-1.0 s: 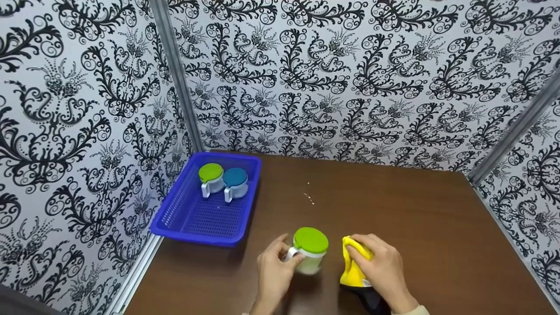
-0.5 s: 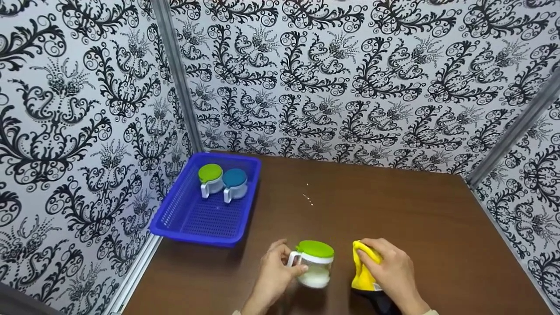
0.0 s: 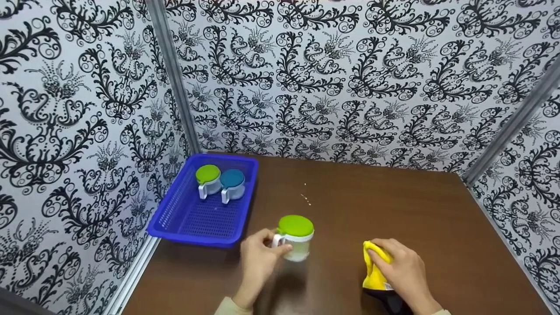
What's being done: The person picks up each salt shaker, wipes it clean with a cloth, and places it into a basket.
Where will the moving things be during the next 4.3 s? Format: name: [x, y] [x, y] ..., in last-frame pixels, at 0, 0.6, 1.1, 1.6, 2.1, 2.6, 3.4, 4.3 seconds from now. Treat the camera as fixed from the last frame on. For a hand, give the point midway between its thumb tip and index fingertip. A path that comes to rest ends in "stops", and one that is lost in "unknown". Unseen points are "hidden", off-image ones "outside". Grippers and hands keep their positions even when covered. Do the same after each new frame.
salt shaker with green lid: [295, 237] [261, 203] [232, 187] [216, 187] [214, 196] [211, 202] stops
yellow and black cloth: [377, 276] [401, 279] [416, 280] [424, 282] [427, 285] [439, 289] [430, 293] [428, 291]
left hand: [286, 247] [254, 219] [227, 202] [212, 200] [211, 206] [207, 210] [205, 215] [204, 219]
right hand: [370, 250] [396, 253] [414, 254] [422, 257] [431, 261] [441, 264] [431, 272] [432, 271]

